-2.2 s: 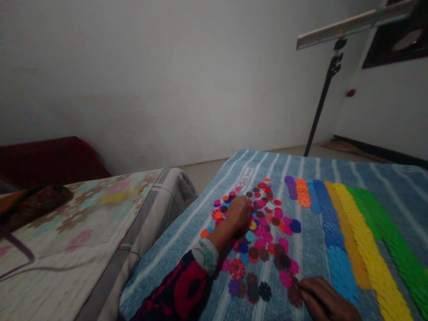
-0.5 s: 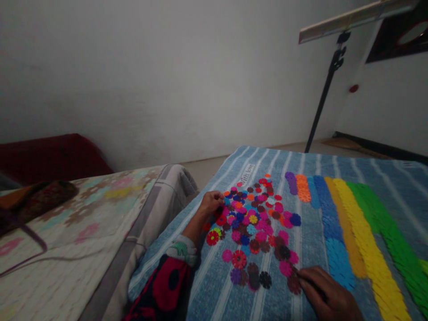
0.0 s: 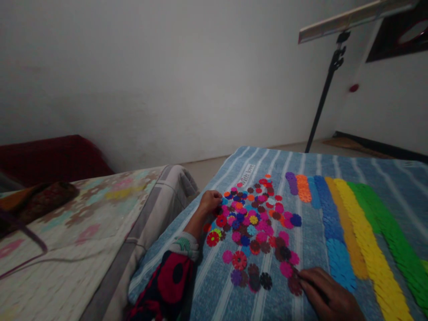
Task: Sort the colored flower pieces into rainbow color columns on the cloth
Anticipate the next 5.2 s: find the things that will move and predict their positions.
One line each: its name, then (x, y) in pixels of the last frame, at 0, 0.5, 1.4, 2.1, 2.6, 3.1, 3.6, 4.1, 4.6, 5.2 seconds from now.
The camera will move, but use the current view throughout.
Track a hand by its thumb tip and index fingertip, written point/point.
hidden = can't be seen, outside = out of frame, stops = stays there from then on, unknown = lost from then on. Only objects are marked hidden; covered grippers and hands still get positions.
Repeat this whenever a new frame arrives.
light blue flower piece: (224, 202) (225, 203) (309, 201) (318, 197) (314, 197) (315, 202) stops
left hand: (221, 201)/(222, 200) (224, 206)/(224, 202) (301, 200)/(305, 202) (308, 199)/(311, 202) (305, 200)/(306, 200) (303, 203)/(305, 204) (249, 194)/(251, 195) (237, 197)/(239, 197) (242, 192)/(241, 191) (257, 191)/(262, 192)
right hand: (304, 285)/(297, 281) (303, 283)/(296, 280) (298, 273)/(289, 277) (299, 273)/(289, 279) (299, 272)/(290, 279) (300, 276)/(291, 278) stops

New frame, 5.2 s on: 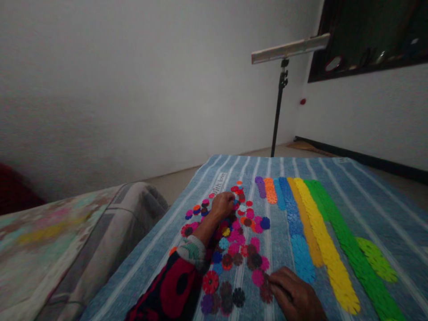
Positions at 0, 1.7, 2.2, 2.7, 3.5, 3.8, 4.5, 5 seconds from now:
light blue flower piece: (236, 202) (240, 187) (237, 186) (233, 187) (281, 203) (283, 210) stops
left hand: (230, 203)/(235, 203) (237, 190)/(238, 191) (232, 191)/(237, 191) (230, 191)/(231, 190) (275, 202)/(279, 203) (270, 204)/(273, 205) (276, 208)/(279, 208) (248, 216)/(250, 218)

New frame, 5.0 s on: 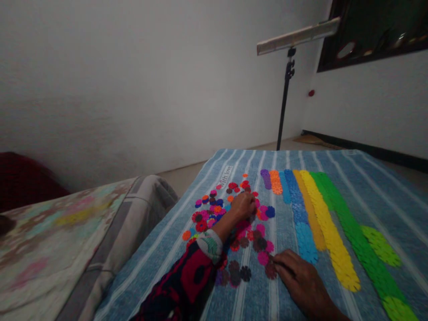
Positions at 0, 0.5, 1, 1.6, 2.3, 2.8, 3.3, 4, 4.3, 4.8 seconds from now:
light blue flower piece: hidden hidden hidden (233, 207) (231, 200) (281, 197) (285, 197) (289, 204) stops
left hand: (253, 205)/(254, 207) (222, 214)/(222, 218) (223, 209)/(226, 205) (230, 212)/(231, 212) (229, 203)/(229, 203) (276, 199)/(277, 197) (278, 197)/(281, 194) (278, 200)/(282, 199) (255, 197)/(256, 198) (217, 217)/(217, 219)

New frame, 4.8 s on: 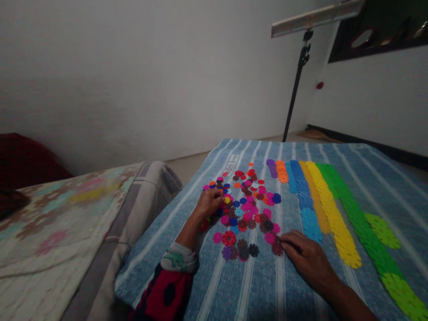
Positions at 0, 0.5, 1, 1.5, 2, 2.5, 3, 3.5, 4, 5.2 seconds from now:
light blue flower piece: hidden hidden hidden hidden hidden hidden hidden hidden (215, 217) (241, 200)
left hand: (224, 200)/(223, 202) (205, 202)/(206, 203) (232, 233)/(236, 234) (231, 234)/(234, 237) (237, 235)/(238, 237) (239, 242)/(244, 239) (218, 211)/(216, 214) (215, 206)/(210, 210) (215, 221)/(212, 222) (238, 200)/(238, 201)

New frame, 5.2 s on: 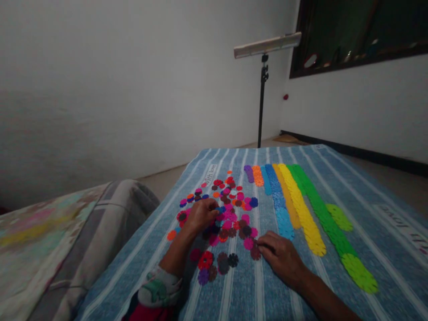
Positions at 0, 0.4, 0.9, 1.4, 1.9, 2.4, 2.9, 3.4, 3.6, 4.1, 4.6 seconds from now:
light blue flower piece: (218, 212) (265, 191) (269, 197) stops
left hand: (216, 213)/(217, 214) (261, 194)/(265, 193) (261, 194)/(263, 190) (256, 196)/(258, 192) (180, 232)/(183, 233) (182, 237)/(184, 235) (199, 213)/(204, 210) (192, 225)/(196, 224) (193, 226)/(196, 223) (201, 224)/(204, 220) (218, 236)/(221, 237)

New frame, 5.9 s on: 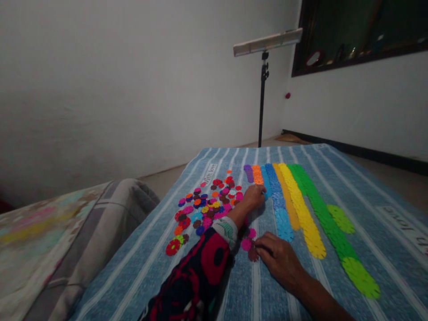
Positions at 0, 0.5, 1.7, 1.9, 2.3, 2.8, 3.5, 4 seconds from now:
left hand: (260, 197)/(266, 195) (260, 195)/(263, 191) (214, 227)/(212, 231) (219, 226)/(214, 229) (220, 228)/(222, 228) (220, 224)/(222, 225) (204, 215)/(203, 218) (203, 213)/(204, 215)

